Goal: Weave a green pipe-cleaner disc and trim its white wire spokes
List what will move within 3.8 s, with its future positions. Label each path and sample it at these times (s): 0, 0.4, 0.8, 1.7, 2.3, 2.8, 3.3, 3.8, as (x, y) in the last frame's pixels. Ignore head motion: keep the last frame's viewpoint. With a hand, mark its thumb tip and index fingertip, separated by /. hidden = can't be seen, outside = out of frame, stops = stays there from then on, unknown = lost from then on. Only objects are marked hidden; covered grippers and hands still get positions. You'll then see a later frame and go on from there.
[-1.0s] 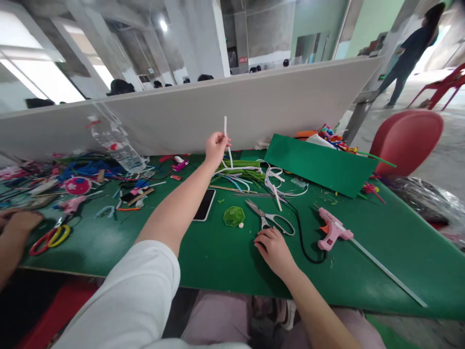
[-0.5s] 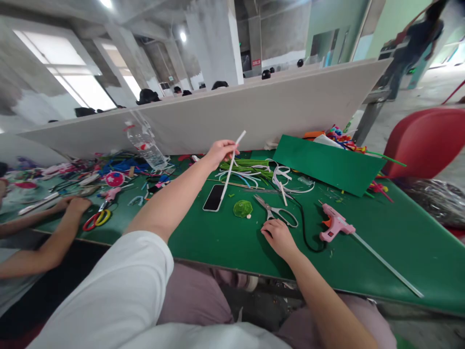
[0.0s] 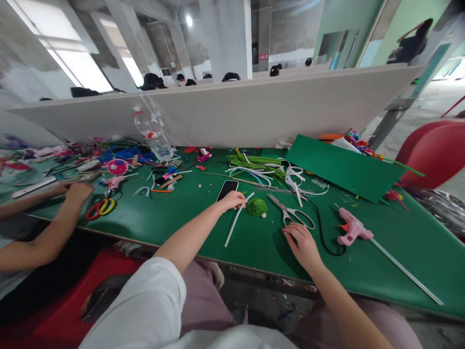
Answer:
white pipe cleaner: (237, 217) (237, 225) (218, 214) (220, 224) (221, 218) (225, 203) (229, 205) (224, 208)
left hand: (249, 201)/(247, 204) (250, 209)/(248, 210) (236, 200)/(236, 203) (234, 201)/(237, 202) (234, 200)/(236, 200) (235, 198)/(238, 198) (237, 202)/(241, 196) (236, 202)/(239, 200)
right hand: (288, 235)/(283, 232) (263, 212)/(262, 203) (242, 197)/(239, 196) (240, 199)/(236, 194) (238, 200)/(238, 201) (239, 198)/(240, 200) (241, 197)/(243, 199) (239, 199)/(240, 202)

